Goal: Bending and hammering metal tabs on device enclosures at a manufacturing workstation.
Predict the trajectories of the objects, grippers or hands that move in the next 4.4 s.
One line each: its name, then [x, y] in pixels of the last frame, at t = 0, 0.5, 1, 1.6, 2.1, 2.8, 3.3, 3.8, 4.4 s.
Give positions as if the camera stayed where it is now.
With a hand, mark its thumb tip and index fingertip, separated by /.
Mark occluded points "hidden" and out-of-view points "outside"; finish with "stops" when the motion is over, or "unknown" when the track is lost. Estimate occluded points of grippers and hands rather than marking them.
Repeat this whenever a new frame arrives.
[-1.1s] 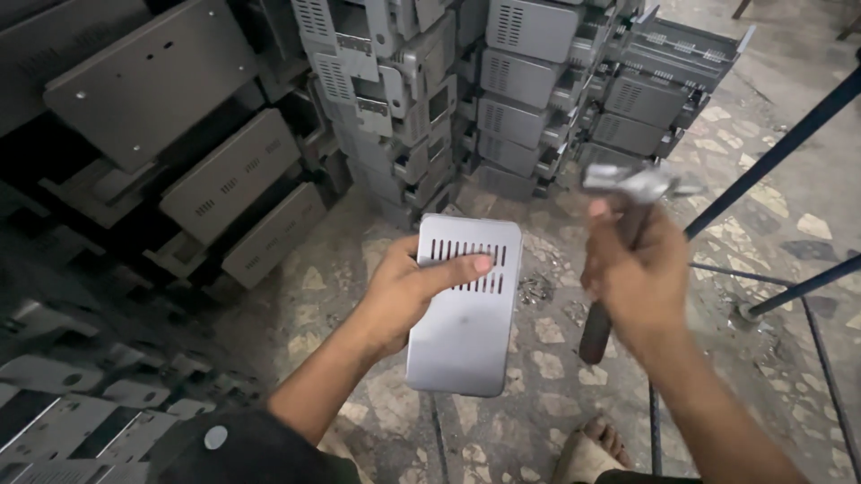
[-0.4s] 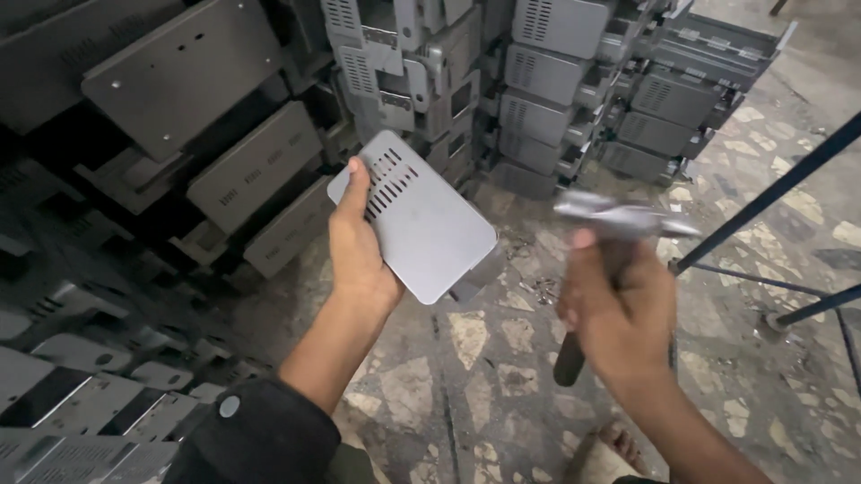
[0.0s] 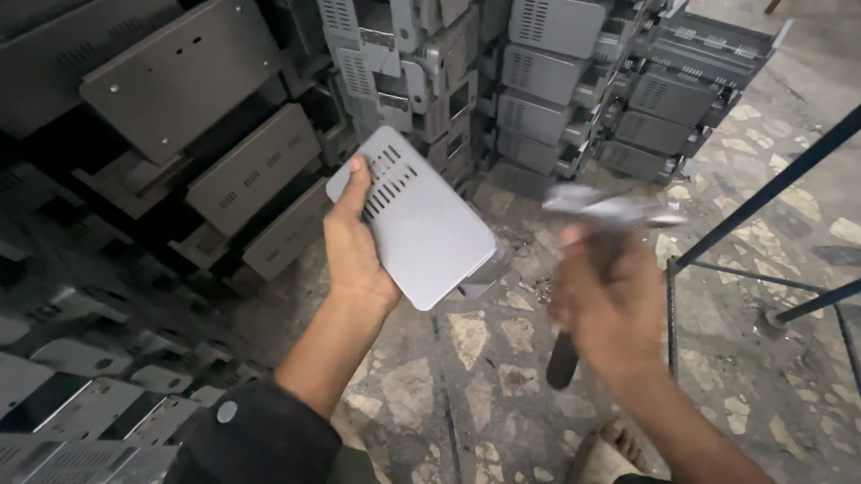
gray vented metal enclosure: [412, 219] [409, 210] [406, 212] [409, 214] [415, 214] [417, 210] [411, 203] [411, 206] [398, 202]
steel hammer with dark handle: [596, 272] [652, 244] [562, 282] [571, 272] [573, 277] [633, 253] [605, 270] [651, 252] [611, 271]
left hand: [356, 162]/[381, 173] [352, 158]/[386, 161] [348, 158]/[384, 163] [349, 161]/[378, 168] [351, 166]/[384, 169] [363, 155]/[392, 163] [346, 152]/[382, 154] [350, 152]/[386, 151] [334, 155]/[370, 154]
right hand: [563, 230]/[565, 236] [608, 226]/[611, 217] [546, 277]/[538, 263] [542, 254]/[546, 243] [544, 262]/[547, 257] [585, 239]/[588, 229] [577, 261]/[578, 240] [616, 226]/[622, 226] [582, 244]/[585, 244]

